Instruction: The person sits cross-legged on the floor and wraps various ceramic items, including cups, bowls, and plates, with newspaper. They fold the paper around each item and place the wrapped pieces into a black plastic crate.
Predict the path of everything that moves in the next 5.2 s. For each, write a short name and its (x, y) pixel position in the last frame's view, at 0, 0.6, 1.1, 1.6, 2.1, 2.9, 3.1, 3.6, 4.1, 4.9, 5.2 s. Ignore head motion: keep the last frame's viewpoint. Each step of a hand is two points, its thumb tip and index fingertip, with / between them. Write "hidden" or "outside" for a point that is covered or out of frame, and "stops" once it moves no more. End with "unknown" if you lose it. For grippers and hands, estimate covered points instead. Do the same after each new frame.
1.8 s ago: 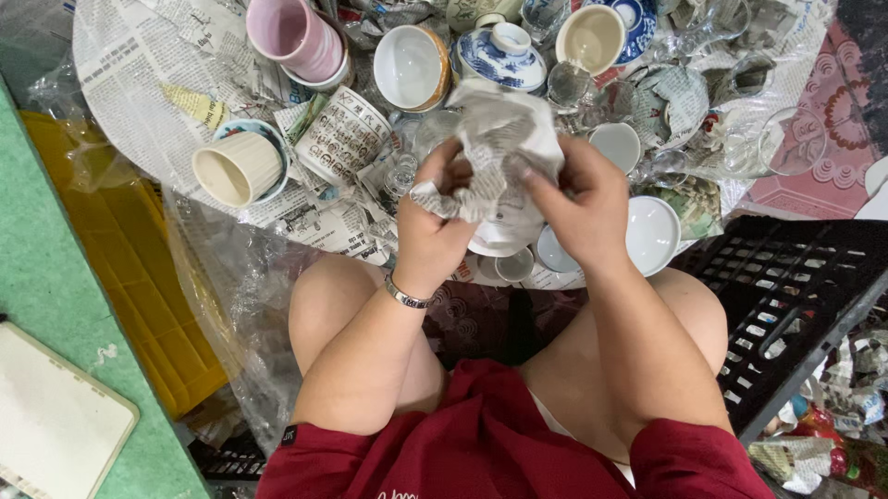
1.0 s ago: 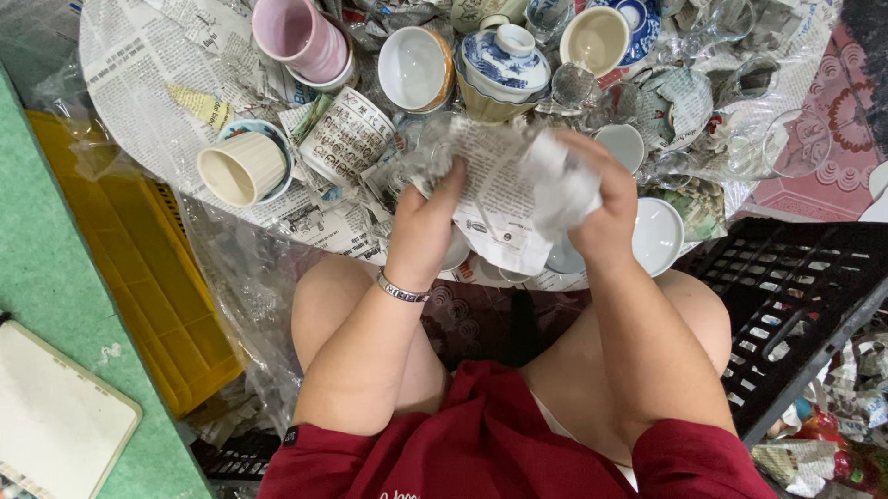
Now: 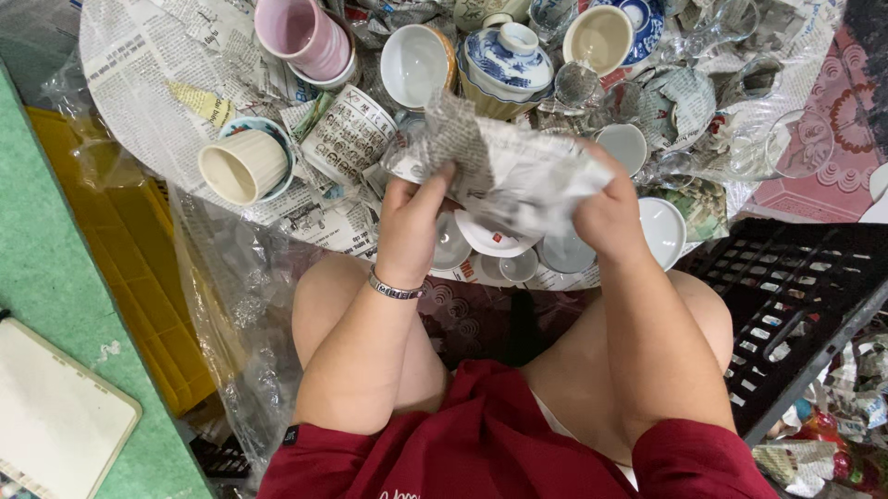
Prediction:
small crumpled newspaper piece: (499, 169) (491, 156) (502, 174) (507, 221) (502, 182) (520, 219) (520, 207) (524, 185) (512, 215) (526, 211) (529, 212)
left hand: (447, 169)/(457, 154) (430, 159)/(449, 169) (482, 190)/(466, 151) (493, 213)/(490, 166) (467, 188)/(452, 185) (467, 209)/(472, 210) (462, 212)/(474, 195) (495, 219)/(501, 178) (475, 200)/(481, 179) (520, 231)/(511, 201) (516, 230)/(512, 204)
right hand: (563, 190)/(556, 144) (584, 185)/(568, 188) (587, 190)/(551, 171) (557, 222)/(539, 184) (542, 196)/(544, 161) (589, 210)/(564, 210) (595, 208)/(563, 204) (602, 208)/(572, 196) (544, 231)/(524, 208) (535, 214)/(543, 185) (541, 219)/(549, 185)

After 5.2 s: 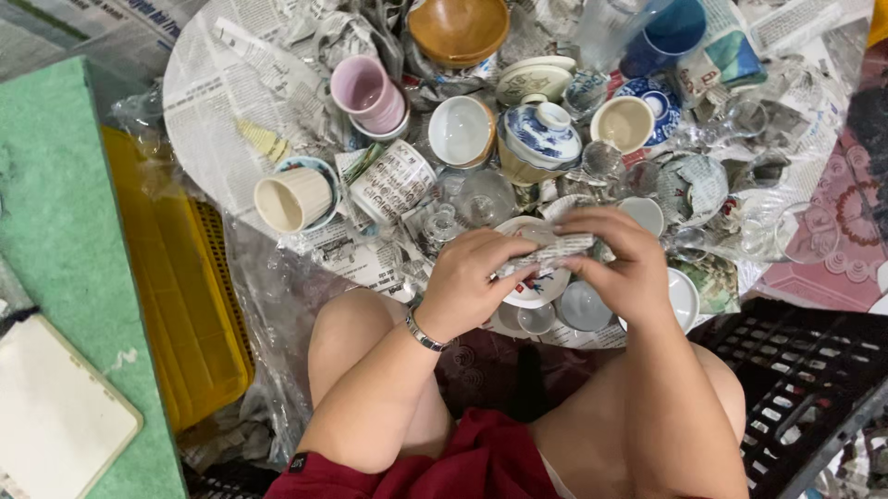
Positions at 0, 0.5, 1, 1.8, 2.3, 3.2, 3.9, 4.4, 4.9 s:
small crumpled newspaper piece: (548, 255) (480, 202) (379, 156) (390, 201) hidden hidden hidden hidden hidden
white mug with dark lettering pattern: (393, 182) (393, 182) (399, 190) (402, 178) (384, 179) (401, 181) (413, 185) (402, 177) (373, 171)
left hand: (536, 269)/(534, 246) (452, 213)/(458, 201) (352, 177)/(369, 162) (392, 199)/(385, 205) (367, 204)/(348, 173) (384, 179)/(386, 163) (389, 182)/(394, 165) (352, 168)/(363, 161) (318, 176)/(331, 170)
right hand: (558, 262)/(567, 233) (543, 244)/(549, 197) (395, 227)/(409, 136) (407, 209)/(435, 138) (389, 215)/(388, 148) (409, 235)/(406, 154) (411, 223)/(435, 145) (406, 222)/(404, 156) (380, 217)/(371, 159)

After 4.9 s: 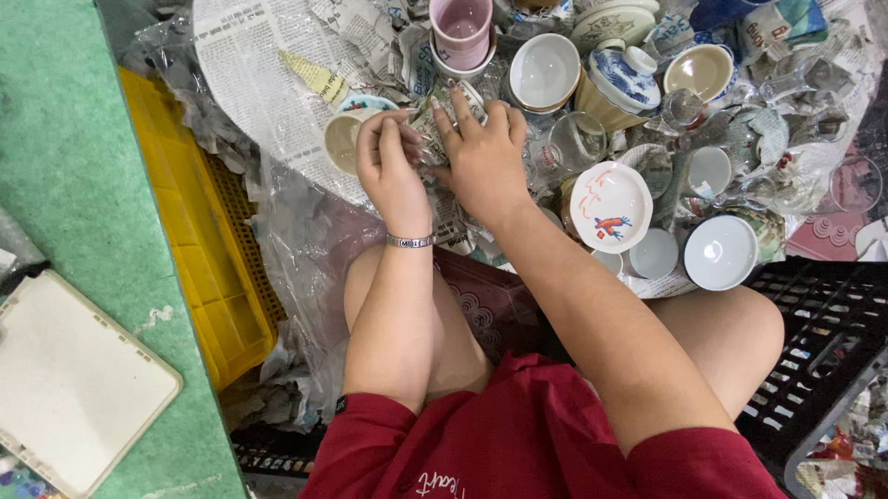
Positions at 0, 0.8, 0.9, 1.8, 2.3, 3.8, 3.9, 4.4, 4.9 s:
large newspaper sheet with blue headline: (785, 24) (785, 24) (785, 24) (785, 24) hidden (788, 18) (788, 17) (780, 12) (808, 3)
left hand: (388, 123)/(404, 117) (325, 126)/(314, 116) (334, 125)/(313, 113) (365, 122)/(343, 105) (532, 142)/(533, 127) (614, 118)/(623, 110) (613, 118)/(621, 110) (618, 118)/(625, 110) (626, 116)/(634, 108)
right hand: (439, 174)/(441, 109) (430, 167)/(431, 101) (426, 167)/(429, 100) (442, 200)/(449, 121) (677, 197)/(710, 159) (730, 79)/(803, 27) (730, 75)/(799, 26) (733, 78)/outside (790, 19)/outside

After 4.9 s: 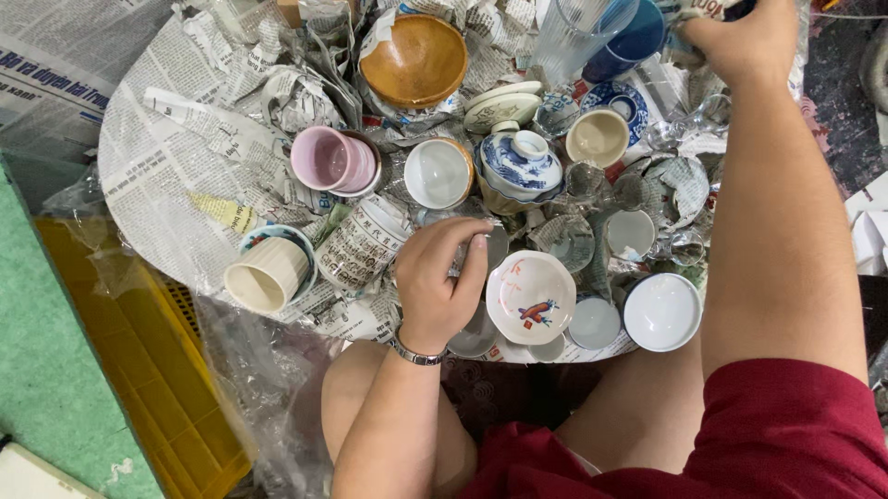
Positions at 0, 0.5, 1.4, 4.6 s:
large newspaper sheet with blue headline: (710, 11) (747, 22) outside (720, 386)
left hand: (479, 235)/(484, 226) (481, 239)/(486, 231) outside unknown
right hand: (692, 34)/outside (786, 20)/outside outside/(743, 390) (743, 322)/(712, 311)

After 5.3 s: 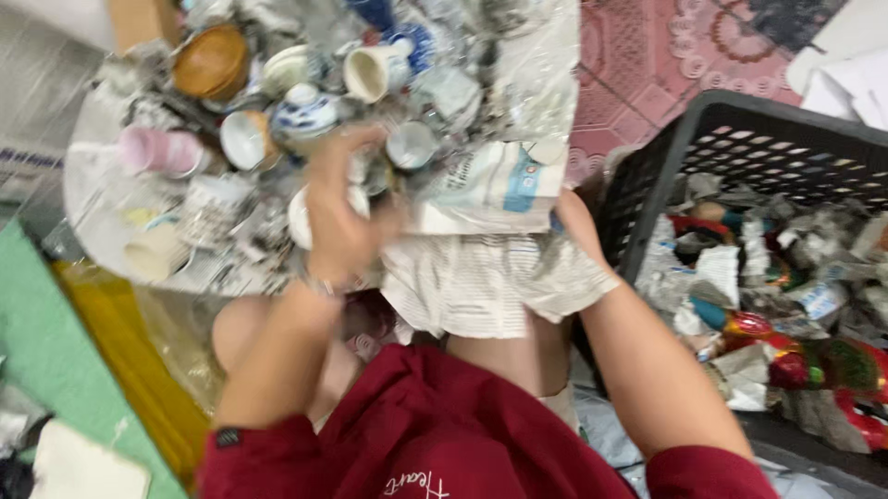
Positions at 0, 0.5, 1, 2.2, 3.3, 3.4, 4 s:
large newspaper sheet with blue headline: (486, 236) (369, 323) (397, 325) (314, 348) (418, 320) (414, 321) (408, 309)
left hand: (400, 195)/(370, 129) (308, 297)/(305, 277) (335, 302)/(332, 278) (288, 325)/(314, 289) (326, 317)/(333, 303) (322, 316)/(330, 301) (325, 341)/(324, 309)
right hand: (541, 181)/(519, 181) (438, 319)/(441, 231) (480, 248)/(477, 222) (452, 289)/(445, 240) (478, 278)/(473, 252) (479, 279)/(473, 252) (485, 271)/(480, 250)

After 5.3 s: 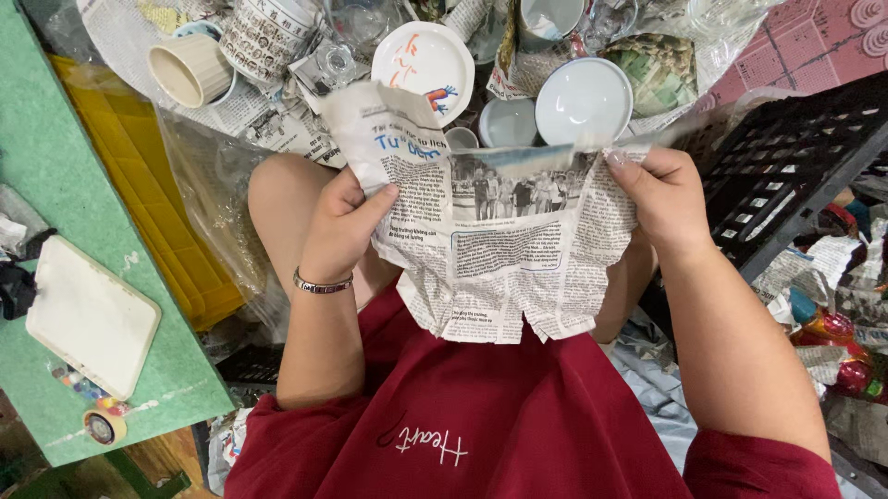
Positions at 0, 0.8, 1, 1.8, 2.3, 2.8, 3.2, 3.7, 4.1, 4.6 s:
large newspaper sheet with blue headline: (493, 222) (526, 211) (540, 211) (544, 187) (587, 219) (551, 203) (522, 194) (540, 181) (537, 187) (555, 204)
left hand: (392, 190)/(401, 164) (474, 231)/(446, 124) (458, 214)/(444, 110) (449, 206)/(457, 170) (496, 201)/(460, 131) (541, 188)/(522, 135) (552, 196)/(519, 128) (569, 231)/(566, 176) (562, 268)/(577, 229) (631, 291)/(588, 236)
right hand: (616, 165)/(607, 158) (596, 159)/(590, 161) (613, 147)/(599, 142) (686, 112)/(652, 106) (588, 174)/(571, 137) (560, 219)/(607, 140) (597, 174)/(628, 127) (609, 208)/(597, 153) (592, 202)/(561, 211) unknown

